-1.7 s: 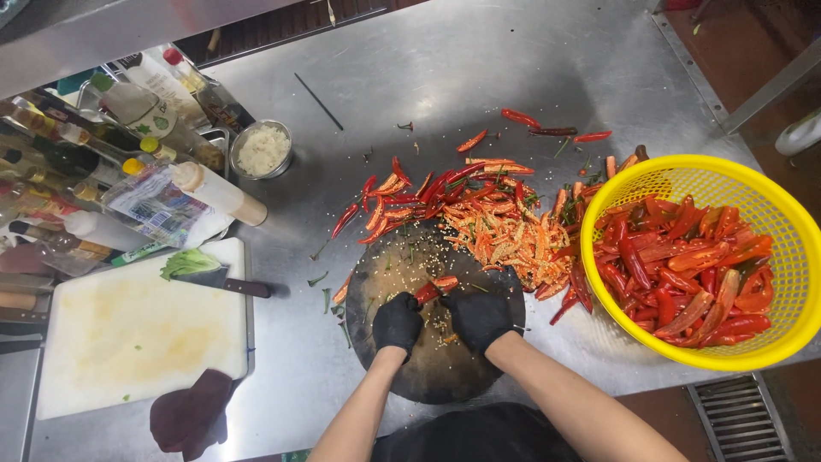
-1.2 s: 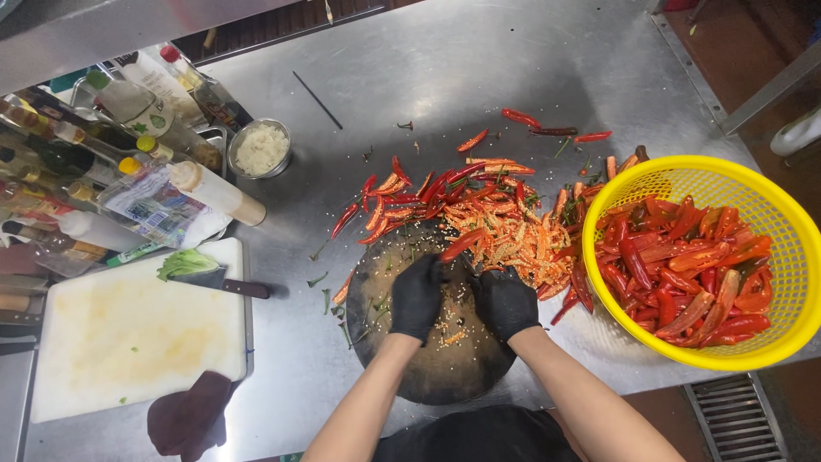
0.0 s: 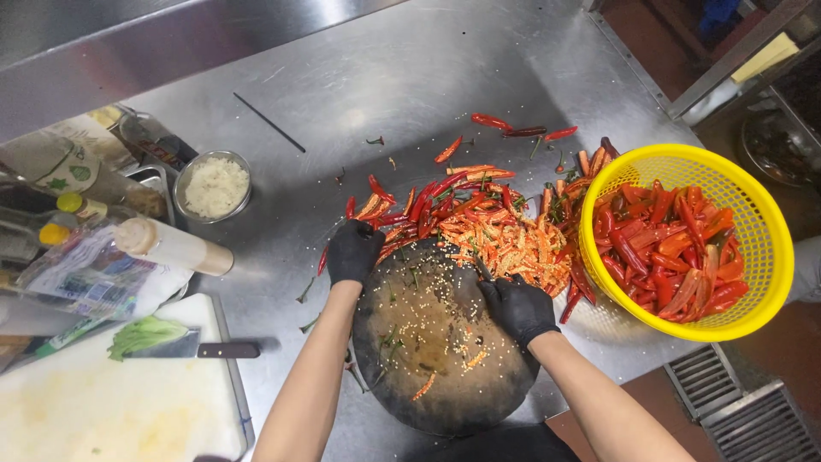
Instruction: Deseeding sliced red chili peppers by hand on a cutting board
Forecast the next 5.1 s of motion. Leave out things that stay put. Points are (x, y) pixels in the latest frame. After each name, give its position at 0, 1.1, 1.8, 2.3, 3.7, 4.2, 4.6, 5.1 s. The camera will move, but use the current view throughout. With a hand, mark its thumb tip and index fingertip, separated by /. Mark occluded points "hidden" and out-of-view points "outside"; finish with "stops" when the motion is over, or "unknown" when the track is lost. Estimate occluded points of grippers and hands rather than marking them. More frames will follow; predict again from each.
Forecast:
small metal knife: (482, 269) (456, 306) (476, 281) (479, 279) hidden (468, 282) (471, 280) (471, 270)
red chili piece: (369, 227) (443, 316) hidden hidden hidden hidden hidden hidden
red chili piece: hidden hidden hidden (354, 250) (476, 272) hidden hidden hidden
orange-red chili piece: (345, 330) (345, 330) (345, 330) (345, 330) (345, 330) (345, 330) (348, 353) (409, 287)
left hand: (382, 236)/(371, 233) (434, 332)/(434, 335) (435, 239)/(432, 225) (366, 261)/(353, 267) (475, 289)/(465, 283) (339, 296)/(332, 292) (355, 306)/(350, 325) (395, 295)/(386, 280)
right hand: (482, 286)/(497, 296) (470, 322)/(476, 324) (480, 294)/(493, 302) (486, 291)/(497, 298) (473, 308)/(481, 297) (476, 297)/(491, 296) (477, 294)/(490, 294) (475, 288)/(487, 295)

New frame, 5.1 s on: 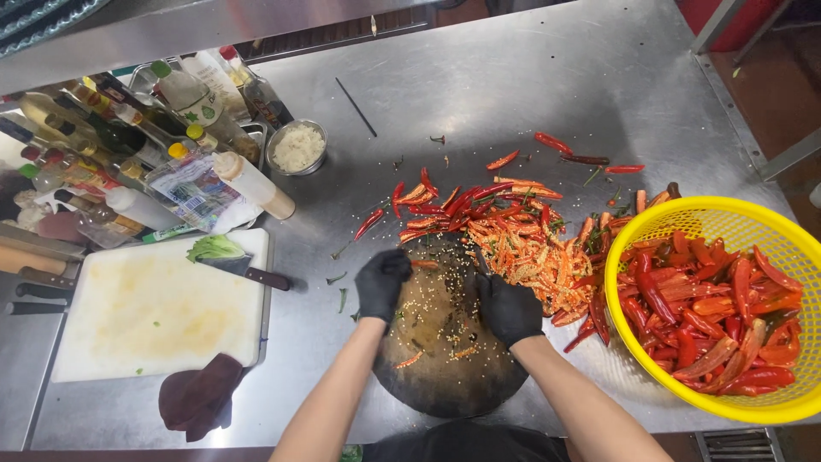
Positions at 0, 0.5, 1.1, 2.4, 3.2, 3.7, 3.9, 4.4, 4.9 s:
small metal knife: (481, 264) (439, 292) hidden (490, 276) (492, 280) (481, 277) (443, 292) (484, 269) (444, 297)
orange-red chili piece: (422, 264) (445, 295) (627, 251) hidden hidden hidden hidden hidden hidden
red chili piece: hidden hidden hidden (463, 230) (437, 281) (448, 286) (450, 284) (415, 276) (430, 288)
left hand: (409, 269)/(405, 254) (426, 304)/(425, 304) (558, 282)/(557, 233) (475, 255)/(457, 250) (430, 298)/(427, 284) (431, 295)/(430, 303) (434, 299)/(434, 307) (408, 298)/(408, 311) (439, 314)/(422, 317)
right hand: (479, 280)/(492, 293) (451, 315)/(457, 321) (490, 295)/(500, 297) (494, 289)/(505, 295) (493, 294)/(503, 298) (482, 289)/(491, 298) (455, 311)/(463, 320) (484, 280)/(496, 288) (452, 314)/(465, 315)

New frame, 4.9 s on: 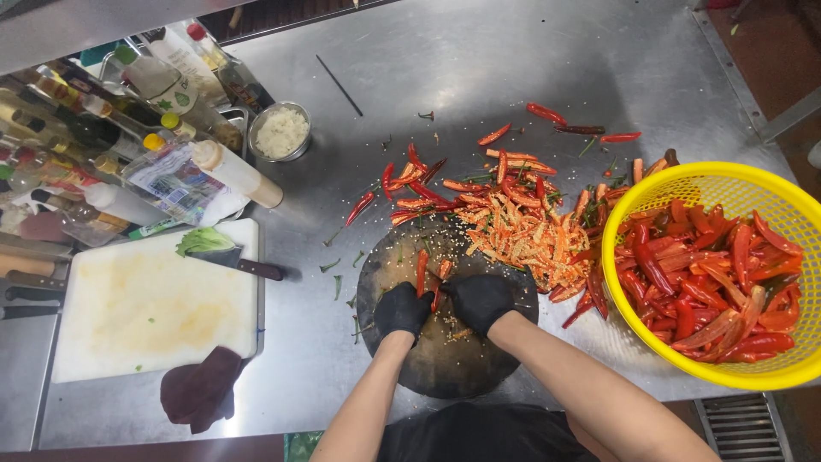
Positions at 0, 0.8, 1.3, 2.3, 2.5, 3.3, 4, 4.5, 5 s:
small metal knife: (436, 278) (466, 271) (476, 267) (475, 266) (476, 266) (478, 259) hidden hidden (438, 280)
red chili piece: (422, 269) (431, 234) hidden hidden hidden hidden hidden hidden hidden
long red chili piece: hidden hidden hidden (444, 238) (439, 258) (444, 270) (443, 288) (441, 283) (450, 267)
left hand: (432, 296)/(415, 300) (456, 259)/(442, 267) (501, 186)/(494, 171) (451, 245)/(442, 239) (434, 269)/(436, 254) (437, 298)/(424, 293) (427, 294)/(427, 287) (426, 291)/(426, 286) (426, 292)/(429, 296)
right hand: (446, 295)/(458, 295) (476, 281)/(485, 276) (478, 280)/(485, 271) (479, 273)/(487, 274) (477, 273)/(487, 271) (482, 273)/(491, 269) (470, 270)/(474, 276) (457, 290)/(453, 290) (452, 297)/(454, 288)

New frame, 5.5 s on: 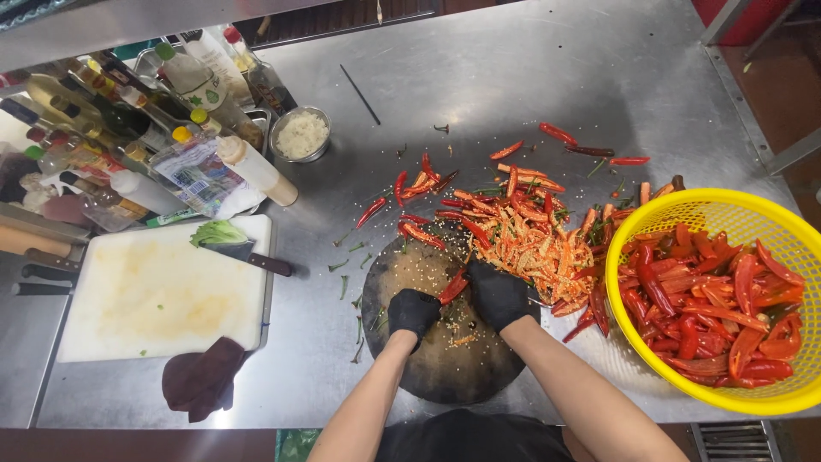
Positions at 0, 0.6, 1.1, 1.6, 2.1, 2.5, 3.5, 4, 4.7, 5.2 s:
small metal knife: (468, 254) (476, 257) (483, 259) (485, 258) (474, 262) (484, 264) (454, 277) (475, 270) (476, 256) (477, 263)
long red chili piece: (453, 287) (533, 237) hidden hidden hidden hidden hidden hidden hidden hidden
red chili piece: (422, 236) (422, 236) (433, 239) (443, 242) (447, 276) (460, 278) (445, 286) (460, 236) hidden hidden
red chili piece: hidden hidden hidden (390, 225) (390, 225) (390, 225) (390, 225) (390, 225) (412, 230) (429, 234)
left hand: (435, 306)/(436, 309) (507, 280)/(505, 259) (414, 254)/(426, 232) (461, 265)/(438, 239) (454, 287)/(437, 272) (458, 260)/(450, 261) (440, 306)/(432, 305) (449, 261)/(448, 264) (394, 216)/(392, 214) (439, 240)/(434, 235)
right hand: (473, 278)/(471, 269) (489, 278)/(498, 284) (481, 271)/(493, 269) (485, 270)/(493, 268) (470, 277)/(484, 279) (481, 276)/(492, 278) (460, 297)/(459, 281) (478, 282)/(486, 274) (476, 262)/(484, 264) (477, 274)/(486, 274)

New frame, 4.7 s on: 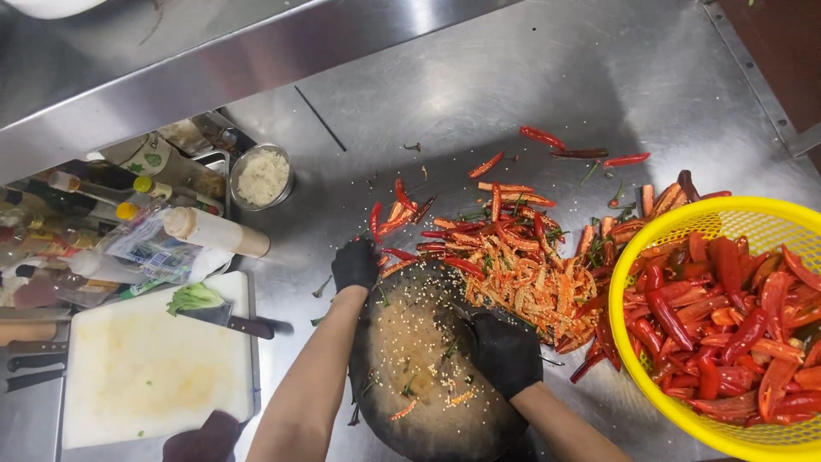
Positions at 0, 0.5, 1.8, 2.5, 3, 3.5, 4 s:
small metal knife: (462, 314) (466, 317) (472, 318) (476, 317) (478, 316) (476, 317) (430, 359)
red chili piece: (394, 276) (413, 279) (440, 320) hidden hidden hidden hidden
red chili piece: (398, 267) (398, 267) (398, 267) (398, 267) (399, 260) (434, 321) (447, 333)
left hand: (374, 256)/(373, 253) (422, 291)/(417, 282) (430, 345)/(429, 342) (393, 263)/(385, 264) (409, 267)/(399, 263) (430, 318)/(424, 314) (425, 345)/(423, 349)
right hand: (463, 323)/(473, 322) (467, 331)/(477, 327) (478, 329)/(490, 327) (475, 328)/(490, 327) (476, 325)/(489, 325) (476, 329)/(490, 325) (439, 374)/(449, 365)

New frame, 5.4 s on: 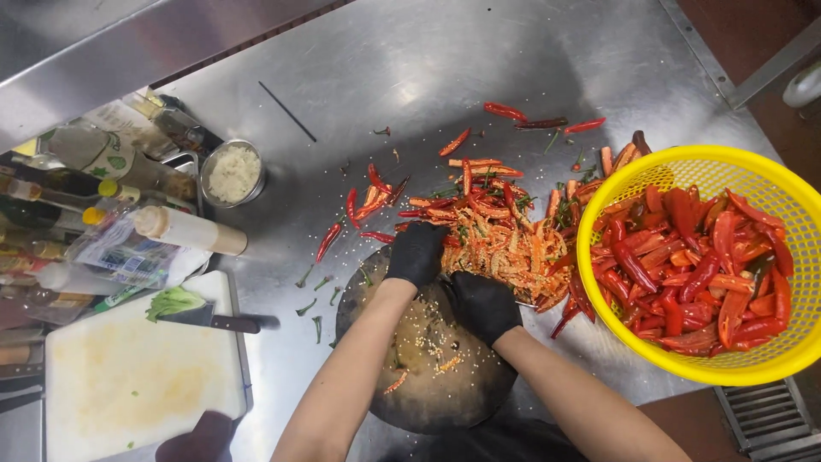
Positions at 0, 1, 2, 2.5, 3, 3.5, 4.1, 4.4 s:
small metal knife: (446, 281) (426, 307) (420, 297) (427, 301) (425, 296) (421, 291) (431, 292) (434, 297)
orange-red chili piece: (449, 240) (418, 328) (409, 327) (412, 329) hidden hidden hidden hidden
red chili piece: hidden hidden hidden hidden hidden hidden (386, 230) (405, 288)
left hand: (439, 253)/(448, 230) (426, 349)/(423, 336) (412, 352)/(399, 340) (407, 349)/(400, 337) (554, 323)/(561, 297) (381, 205)/(370, 173) (383, 240)/(386, 230) (398, 298)/(404, 282)
right hand: (445, 286)/(458, 287) (427, 319)/(443, 313) (422, 309)/(440, 304) (431, 308)/(448, 305) (427, 316)/(440, 310) (422, 297)/(437, 302) (431, 303)/(434, 288) (433, 304)/(452, 308)

